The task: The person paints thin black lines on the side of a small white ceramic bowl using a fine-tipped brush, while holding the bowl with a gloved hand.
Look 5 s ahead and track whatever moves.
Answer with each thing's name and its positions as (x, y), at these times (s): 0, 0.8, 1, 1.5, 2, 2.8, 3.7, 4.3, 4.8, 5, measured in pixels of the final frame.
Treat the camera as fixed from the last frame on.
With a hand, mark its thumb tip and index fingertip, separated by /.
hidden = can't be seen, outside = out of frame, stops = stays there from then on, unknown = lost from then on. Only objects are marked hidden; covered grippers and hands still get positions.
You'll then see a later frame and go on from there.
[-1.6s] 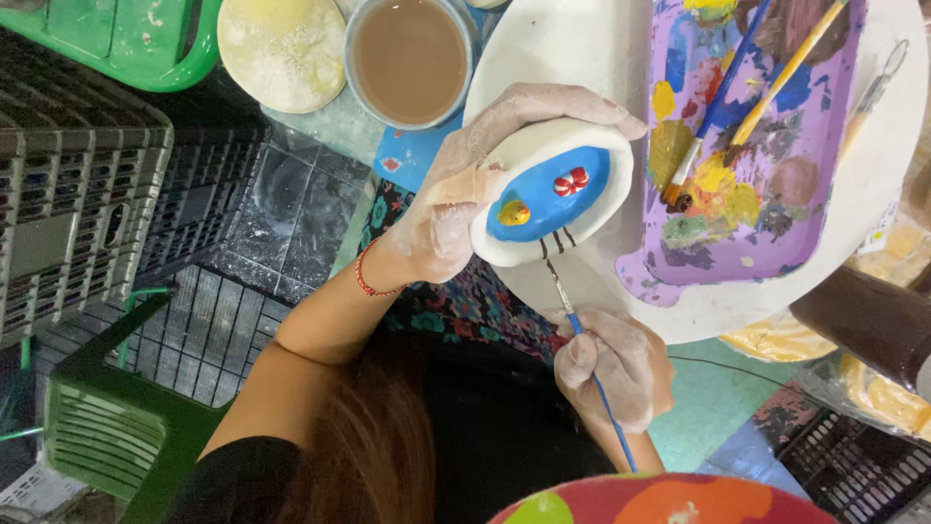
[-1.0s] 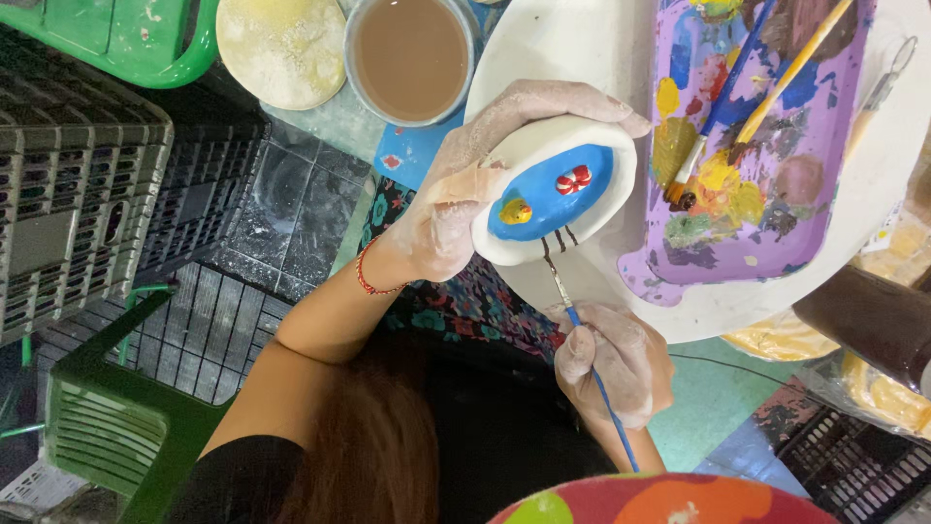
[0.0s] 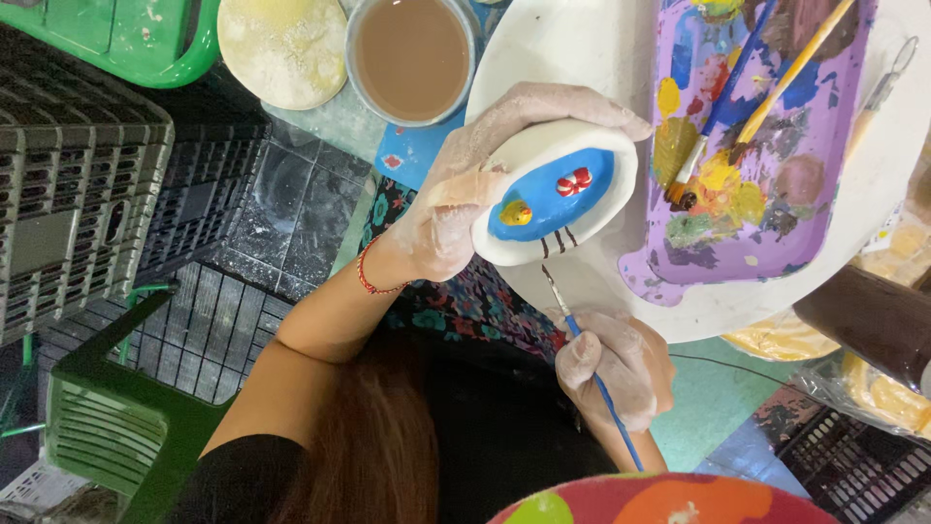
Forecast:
small white ceramic bowl with blue interior: (554, 192) (556, 228) (555, 228) (553, 228) (552, 228) (552, 228) (551, 228) (551, 227) (552, 217) (537, 190)
fine-tipped blue paintbrush: (596, 377) (650, 369) (654, 369) (645, 367) (643, 366) (642, 366) (637, 368) (633, 367) (632, 371) (635, 378)
left hand: (493, 174)/(591, 131) (519, 264)/(612, 200) (519, 263)/(611, 200) (515, 266)/(605, 204) (513, 265)/(604, 205) (515, 265)/(605, 205) (514, 265)/(606, 205) (514, 266)/(605, 203) (513, 244)/(607, 176) (445, 205)/(565, 114)
right hand: (586, 321)/(583, 335) (590, 294)/(581, 307) (590, 292)/(583, 309) (581, 288)/(573, 304) (579, 290)/(576, 304) (577, 287)/(570, 300) (578, 289)/(569, 306) (582, 290)/(569, 312) (592, 296)/(576, 321) (609, 345)/(607, 329)

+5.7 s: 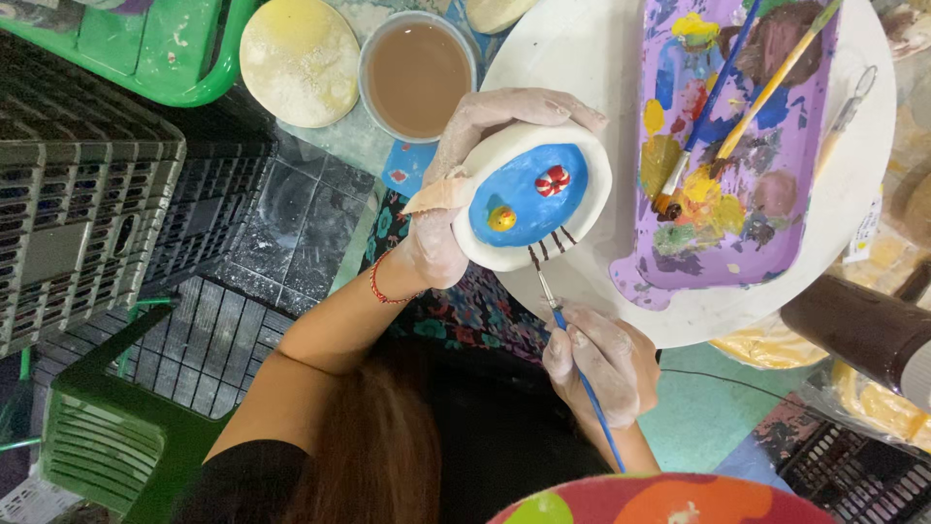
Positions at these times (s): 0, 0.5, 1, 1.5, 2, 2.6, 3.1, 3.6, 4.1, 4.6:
small white ceramic bowl with blue interior: (531, 196) (532, 193) (531, 186) (530, 183) (530, 183) (537, 195) (542, 201) (553, 227) stops
fine-tipped blue paintbrush: (579, 367) (579, 371) (586, 370) (576, 368) (573, 367) (589, 374) (590, 373) (612, 367) stops
left hand: (435, 181)/(549, 120) (438, 180)/(548, 115) (439, 163)/(538, 110) (440, 161)/(532, 106) (444, 158)/(534, 105) (447, 186)/(552, 120) (455, 201)/(567, 133) (513, 246)/(597, 199) (512, 251)/(597, 208) (508, 251)/(595, 209)
right hand: (551, 332)/(579, 337) (558, 328)/(571, 338) (565, 344)/(587, 347) (541, 330)/(576, 332) (542, 333)/(575, 333) (567, 335)/(576, 347) (567, 329)/(574, 344) (585, 312)/(584, 331) (572, 305)/(567, 315) (575, 308)/(571, 325)

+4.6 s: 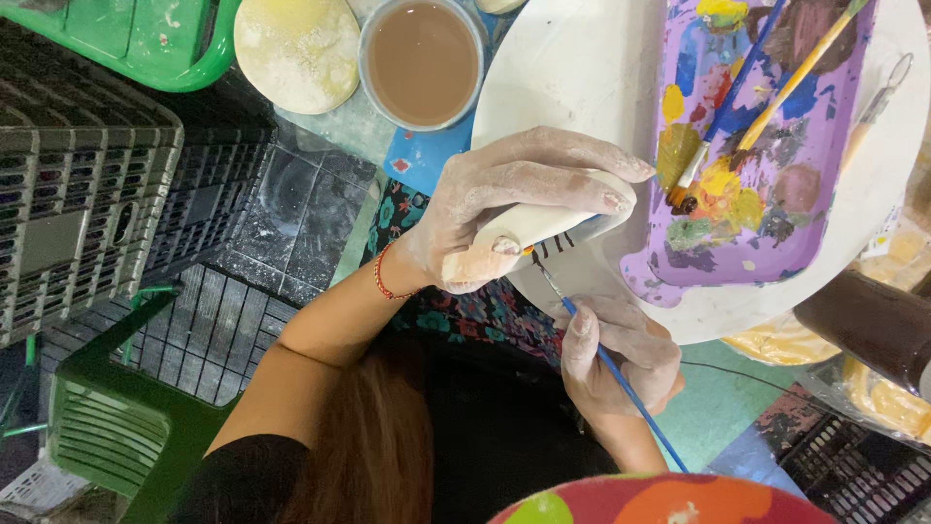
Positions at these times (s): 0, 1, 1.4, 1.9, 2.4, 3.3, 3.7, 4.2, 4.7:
small white ceramic bowl with blue interior: (556, 224) (558, 215) (558, 195) (592, 209) (594, 207) (598, 258) stops
fine-tipped blue paintbrush: (612, 367) (617, 380) (812, 405) (810, 356) (806, 351) (720, 410) stops
left hand: (510, 246)/(602, 201) (509, 225)/(595, 175) (481, 159)/(567, 104) (516, 203)/(568, 124) (519, 215)/(576, 130) (555, 299)/(631, 243) stops
right hand: (579, 303)/(575, 319) (599, 327)/(595, 339) (806, 393)/(817, 362) (771, 301)/(782, 290) (780, 300)/(787, 297) (643, 361)/(653, 331) (631, 347)/(611, 336) (625, 351)/(602, 328) (629, 349)/(605, 325)

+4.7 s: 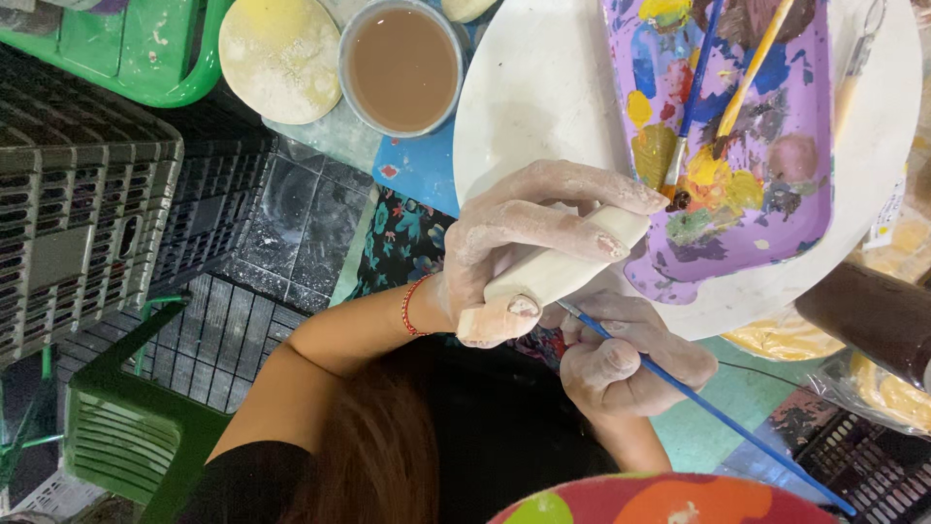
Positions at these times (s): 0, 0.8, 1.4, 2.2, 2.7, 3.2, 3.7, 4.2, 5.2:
small white ceramic bowl with blue interior: (567, 261) (568, 258) (565, 231) (566, 227) (569, 227) stops
fine-tipped blue paintbrush: (704, 405) (703, 408) (643, 390) (630, 387) (637, 392) (697, 408) (690, 407) (679, 394) (681, 400)
left hand: (533, 299)/(603, 244) (532, 295)/(609, 239) (491, 235)/(578, 166) (485, 247)/(578, 166) (492, 238)/(581, 163) (506, 220)/(584, 165) (513, 225)/(587, 168) stops
right hand: (611, 351)/(594, 327) (617, 346)/(617, 329) (621, 372)/(643, 346) (604, 363)/(637, 348) (618, 366)/(650, 345) (636, 363)/(629, 335) (631, 357)/(631, 336) (629, 354)/(656, 332) (628, 359)/(635, 334)

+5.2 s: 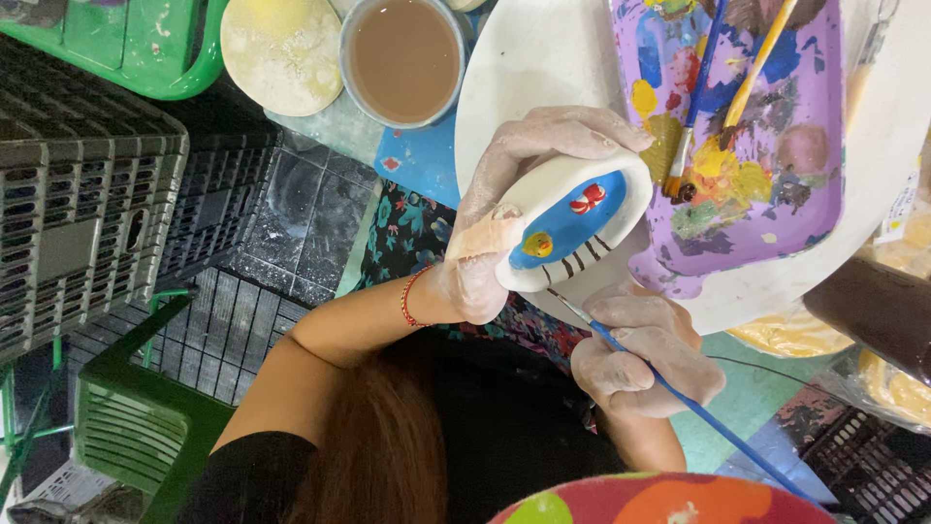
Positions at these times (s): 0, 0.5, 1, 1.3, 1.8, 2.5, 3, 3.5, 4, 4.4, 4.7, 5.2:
fine-tipped blue paintbrush: (682, 397) (684, 395) (688, 394) (683, 390) (683, 394) (644, 385) (639, 385) (641, 386) (641, 387) (637, 385) (635, 387) (652, 397)
left hand: (513, 215)/(589, 160) (511, 219)/(589, 160) (512, 218)/(588, 161) (513, 218)/(589, 162) (513, 218)/(590, 162) (502, 249)/(594, 154) (510, 238)/(596, 154) (504, 249)/(594, 154) (506, 241)/(594, 156) (508, 232)/(590, 155) (505, 233)/(590, 154) (499, 246)/(587, 153)
right hand: (628, 355)/(637, 330) (632, 351)/(640, 327) (631, 350)/(646, 323) (635, 342)/(630, 323) (632, 361)/(658, 331) (620, 363)/(639, 344) (612, 355)/(637, 341) (615, 360)/(644, 347) (609, 360)/(640, 346) (615, 361)/(644, 350) (607, 362)/(636, 347) (640, 378)/(655, 357)

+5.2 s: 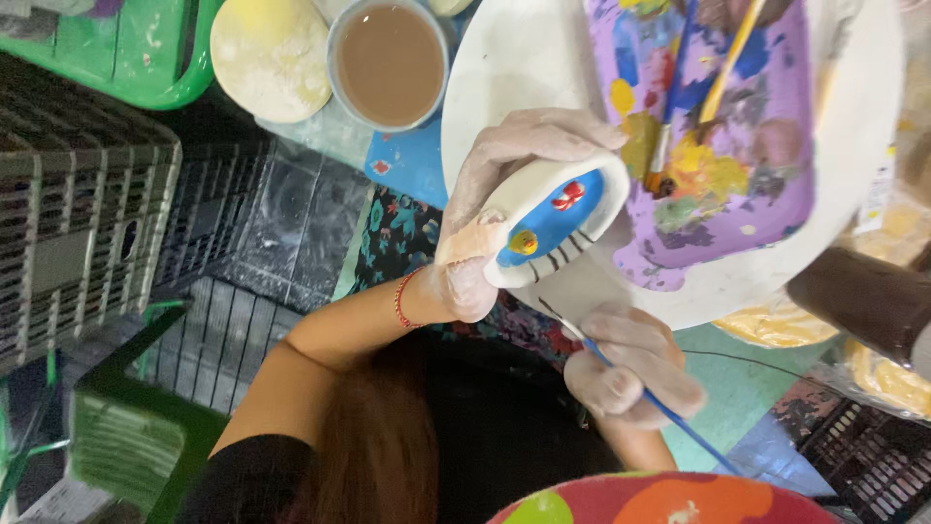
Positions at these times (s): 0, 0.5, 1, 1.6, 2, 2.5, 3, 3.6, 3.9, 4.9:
fine-tipped blue paintbrush: (642, 390) (820, 316) (806, 312) (800, 311) (792, 315) (755, 372) (700, 373) (678, 367) (677, 368) (683, 373)
left hand: (482, 245)/(567, 153) (505, 225)/(553, 123) (501, 229)/(551, 131) (506, 236)/(558, 124) (488, 280)/(554, 114) (523, 260)/(584, 167) (516, 264)/(608, 203) (511, 258)/(601, 199) (512, 257)/(598, 199) (511, 252)/(598, 193)
right hand: (629, 372)/(644, 351) (749, 249)/(768, 250) (731, 228)/(746, 241) (726, 224)/(745, 238) (718, 228)/(739, 238) (713, 352)/(720, 318) (614, 314)/(619, 289) (589, 300)/(599, 287) (587, 297)/(592, 285) (595, 304)/(594, 294)

